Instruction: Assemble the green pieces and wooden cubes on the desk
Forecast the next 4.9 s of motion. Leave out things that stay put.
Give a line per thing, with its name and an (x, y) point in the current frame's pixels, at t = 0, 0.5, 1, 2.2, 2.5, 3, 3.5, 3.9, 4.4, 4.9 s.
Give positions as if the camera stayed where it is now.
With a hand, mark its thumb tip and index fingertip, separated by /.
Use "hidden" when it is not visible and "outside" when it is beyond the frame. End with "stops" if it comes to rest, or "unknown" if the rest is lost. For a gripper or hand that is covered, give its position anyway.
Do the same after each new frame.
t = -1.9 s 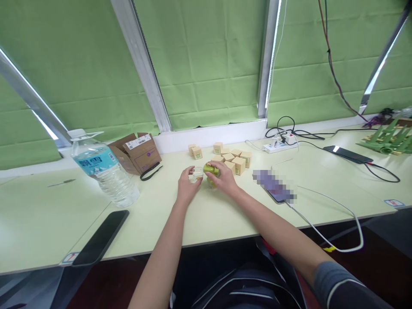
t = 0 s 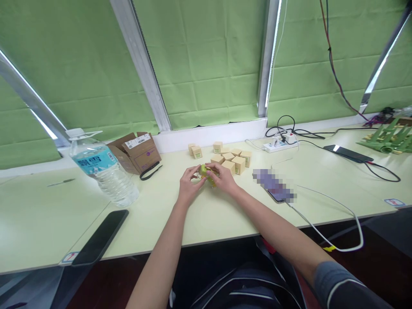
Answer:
left hand: (206, 177)/(202, 165) (205, 175)/(200, 166) (207, 177)/(201, 169) (201, 175)/(198, 173) (204, 178)/(200, 175) (203, 176)/(201, 177) (198, 173)/(197, 172) (194, 166)/(191, 163) (196, 166)/(187, 158) (199, 161)/(184, 150)
right hand: (207, 172)/(205, 168) (204, 181)/(202, 160) (204, 180)/(200, 169) (201, 186)/(199, 170) (202, 182)/(199, 171) (204, 176)/(199, 173) (206, 173)/(202, 169) (210, 152)/(206, 149) (219, 147)/(218, 140) (216, 148)/(216, 140)

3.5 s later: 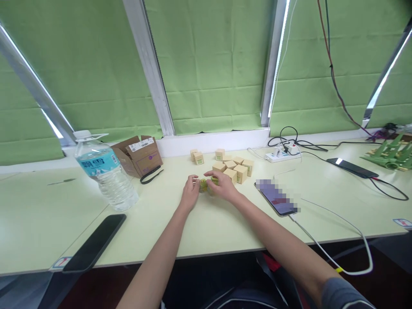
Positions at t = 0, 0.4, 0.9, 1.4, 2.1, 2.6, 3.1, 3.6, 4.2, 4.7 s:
small tan cube box: (220, 154) (220, 154) (220, 154) (219, 154) (202, 157) (198, 160) (190, 168) (184, 181) (197, 187) (199, 188)
small tan cube box: (199, 158) (199, 158) (199, 158) (199, 158) (195, 157) (191, 163) (182, 172) (174, 184) (185, 189) (185, 187)
small tan cube box: (194, 154) (194, 154) (194, 154) (194, 154) (195, 150) (191, 155) (184, 162) (177, 170) (191, 175) (191, 175)
left hand: (199, 179)/(198, 178) (196, 172)/(193, 169) (198, 173)/(189, 163) (200, 167)/(187, 155) (203, 165)/(191, 151) (200, 169)/(190, 159) (192, 175)/(180, 165) (178, 176)/(174, 171) (192, 180)/(190, 176) (191, 181)/(188, 177)
right hand: (208, 180)/(204, 176) (213, 158)/(209, 155) (222, 154)/(221, 147) (218, 155)/(219, 147) (204, 165)/(199, 152) (200, 170)/(194, 155) (195, 176)/(184, 162) (185, 187)/(180, 170) (197, 193)/(196, 180) (201, 192)/(201, 179)

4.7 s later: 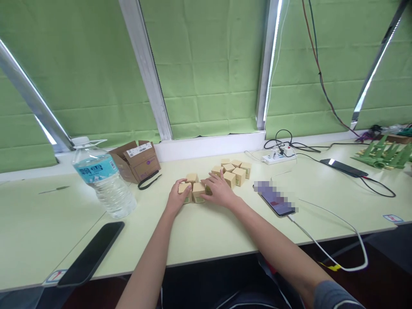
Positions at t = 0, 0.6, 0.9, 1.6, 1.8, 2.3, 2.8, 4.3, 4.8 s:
small tan cube box: (199, 192) (198, 192) (199, 185) (206, 184) (205, 185) (202, 187) (204, 188) (205, 191) (207, 191)
left hand: (191, 185)/(188, 181) (182, 182)/(182, 180) (189, 180)/(192, 176) (195, 180)/(199, 176) (196, 179)/(204, 176) (198, 180)/(202, 178) (212, 192)/(203, 181) (211, 195)/(209, 184) (214, 196)/(211, 183)
right hand: (201, 196)/(200, 183) (200, 193)/(201, 181) (200, 189)/(200, 176) (210, 182)/(207, 173) (212, 181)/(207, 173) (212, 180)/(207, 175) (212, 182)/(207, 178) (213, 192)/(205, 185) (218, 193)/(207, 185)

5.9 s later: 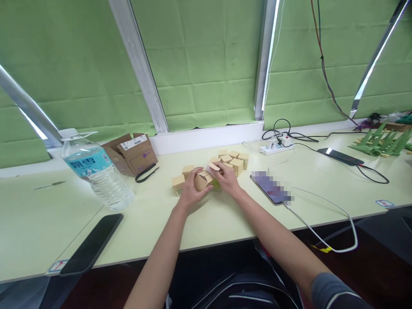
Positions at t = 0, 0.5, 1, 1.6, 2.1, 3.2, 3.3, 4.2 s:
small tan cube box: (204, 181) (210, 189) (207, 187) (205, 183) (205, 184) (206, 184) (206, 184) (203, 183)
left hand: (212, 186)/(203, 170) (212, 187)/(213, 179) (208, 184)/(209, 174) (206, 183)/(205, 173) (207, 182)/(205, 175) (208, 185)/(197, 176) (208, 185)/(197, 176) (203, 181)/(192, 175)
right hand: (211, 168)/(209, 168) (211, 170)/(209, 169) (207, 175)/(205, 165) (206, 179)/(204, 166) (207, 174)/(205, 165) (210, 171)/(205, 168) (210, 170)/(205, 169) (214, 184)/(214, 179)

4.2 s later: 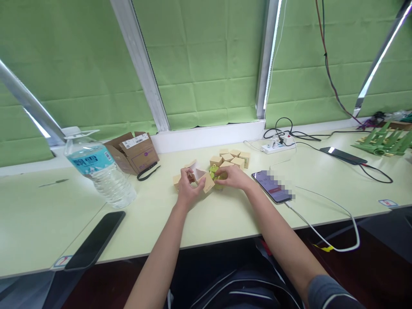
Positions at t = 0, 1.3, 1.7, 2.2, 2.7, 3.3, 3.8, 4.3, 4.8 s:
small clear container with green lid: (220, 181) (208, 175) (211, 173) (210, 171) (207, 176) (204, 181) hidden hidden hidden
small tan cube box: (204, 181) (204, 186) (205, 191) (205, 194) (205, 194) (206, 191) (206, 187) stops
left hand: (204, 180)/(193, 174) (208, 183)/(199, 172) (208, 184)/(203, 176) (208, 185)/(204, 177) (207, 185)/(201, 177) (208, 184)/(199, 177) (206, 182)/(200, 175) (208, 183)/(207, 182) (201, 175)/(203, 174)
right hand: (215, 183)/(215, 177) (209, 182)/(205, 166) (216, 176)/(209, 165) (213, 176)/(207, 164) (211, 176)/(203, 171) (209, 176)/(203, 173) (210, 171)/(205, 171) (209, 179)/(205, 178) (214, 168)/(213, 175)

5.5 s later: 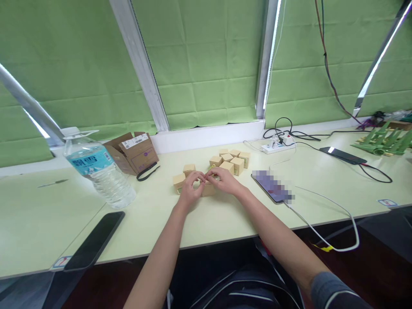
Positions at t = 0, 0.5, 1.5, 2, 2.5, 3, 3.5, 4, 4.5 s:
small tan cube box: (207, 187) (207, 187) (207, 189) (208, 192) (208, 192) (218, 182) (224, 178) hidden hidden
small tan cube box: (179, 182) (179, 182) (179, 182) (179, 182) (179, 182) (179, 182) (179, 182) (179, 177) (184, 175)
left hand: (204, 182)/(204, 184) (202, 183)/(203, 186) (200, 178)/(205, 177) (201, 180)/(206, 180) (205, 181)/(207, 180) (200, 177)/(203, 178) (202, 181)/(205, 181) (186, 174)/(188, 172) (190, 174)/(184, 170)
right hand: (208, 177)/(206, 180) (208, 180)/(203, 178) (206, 178)/(207, 176) (206, 179)/(209, 178) (203, 185)/(203, 178) (217, 185)/(211, 175) (224, 178)/(216, 176) (212, 177)/(209, 177) (209, 178)/(204, 174)

